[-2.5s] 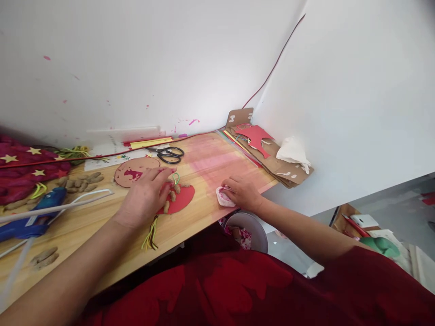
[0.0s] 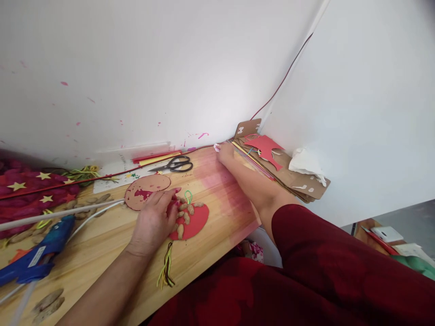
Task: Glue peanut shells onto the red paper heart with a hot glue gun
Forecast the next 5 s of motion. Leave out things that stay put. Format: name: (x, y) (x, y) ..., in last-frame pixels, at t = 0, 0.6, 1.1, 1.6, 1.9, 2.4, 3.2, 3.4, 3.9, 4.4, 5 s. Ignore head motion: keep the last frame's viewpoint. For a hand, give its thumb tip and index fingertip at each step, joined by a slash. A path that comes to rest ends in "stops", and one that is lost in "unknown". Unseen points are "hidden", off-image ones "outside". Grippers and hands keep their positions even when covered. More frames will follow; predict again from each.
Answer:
small pink-stained white wipe: (217, 148) (236, 179) (195, 188) (227, 149) (202, 162) (206, 150) (228, 170) (232, 153) (230, 221) (254, 189) (236, 243)
left hand: (175, 201)/(180, 190) (172, 203)/(177, 193) (174, 202)/(177, 192) (175, 202)/(178, 193) (174, 202)/(177, 193) (176, 201)/(180, 192) (174, 202)/(176, 193) stops
right hand: (212, 151)/(214, 146) (241, 182)/(232, 180) (203, 189)/(194, 188) (223, 154)/(226, 149) (207, 165)/(207, 161) (202, 156)/(203, 151) (235, 173)/(229, 174) (229, 157)/(230, 154) (238, 223)/(226, 219) (257, 195)/(252, 191) (246, 249)/(231, 243)

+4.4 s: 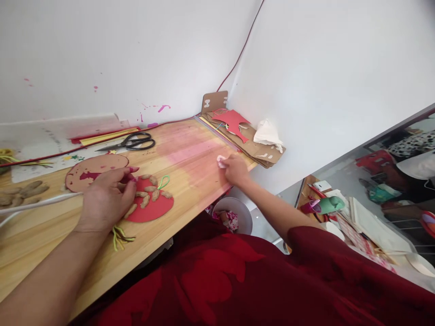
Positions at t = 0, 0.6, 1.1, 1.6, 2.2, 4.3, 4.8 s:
small pink-stained white wipe: (222, 161) (205, 209) (246, 168) (244, 171) (206, 210) hidden hidden
left hand: (132, 178)/(134, 170) (133, 179)/(133, 172) (135, 179)/(138, 170) (138, 180)/(142, 170) (133, 180)/(138, 169) (121, 174)/(124, 166) (119, 172)/(123, 168)
right hand: (225, 166)/(220, 164) (214, 212)/(200, 209) (253, 172)/(247, 166) (246, 177)/(243, 169) (209, 209)/(203, 201) (209, 216)/(212, 223) (203, 221)/(213, 228)

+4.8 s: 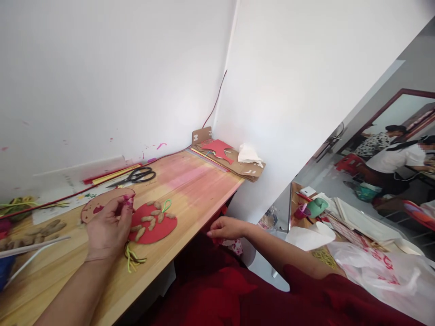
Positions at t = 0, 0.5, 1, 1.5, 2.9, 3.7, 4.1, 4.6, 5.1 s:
blue hot glue gun: (5, 270) (5, 270) (5, 270) (5, 270) outside hidden hidden hidden hidden
white cable: (44, 244) (44, 244) (44, 244) (44, 244) (44, 244) (44, 244) (44, 244) outside hidden
left hand: (133, 200)/(133, 197) (99, 192)/(129, 182) (128, 196)/(126, 187) (142, 206)/(150, 195) outside unknown
right hand: (205, 237)/(215, 243) (205, 228)/(211, 237) (197, 228)/(202, 234) (191, 226)/(195, 233) (190, 226)/(188, 228) (183, 230)/(181, 233) outside unknown

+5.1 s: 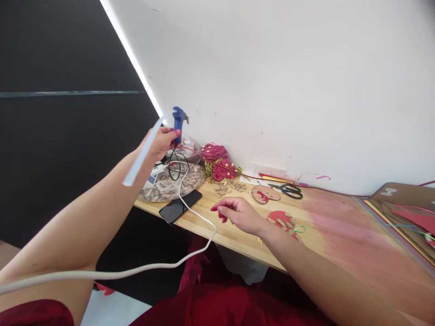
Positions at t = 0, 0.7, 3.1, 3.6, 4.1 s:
blue hot glue gun: (192, 145) (230, 155) hidden (257, 130) (219, 137)
right hand: (216, 209)/(212, 212) (219, 158)/(218, 163) unknown

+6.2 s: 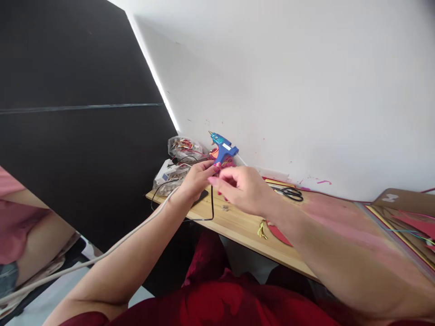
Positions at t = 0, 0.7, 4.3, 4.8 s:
blue hot glue gun: (233, 172) (229, 161) hidden hidden
white cable: (160, 206) (160, 206) (164, 191) (183, 182)
right hand: (208, 180)/(214, 192) (216, 170)/(215, 182) unknown

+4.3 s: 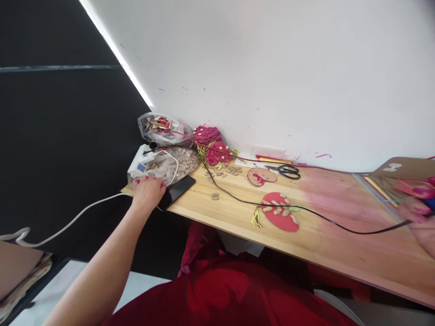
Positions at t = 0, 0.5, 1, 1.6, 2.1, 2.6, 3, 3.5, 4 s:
blue hot glue gun: hidden hidden outside outside (368, 194) (318, 206) (315, 209) (302, 205) (285, 203)
white cable: (119, 195) (139, 182) (184, 188) (184, 188) (184, 188) hidden hidden hidden hidden
red paper heart with peanut shells and tassel: (279, 211) (279, 211) (279, 211) (279, 211) (290, 214) (287, 212) (293, 213) (287, 207) (287, 207)
left hand: (164, 184)/(162, 188) (124, 177)/(125, 185) unknown

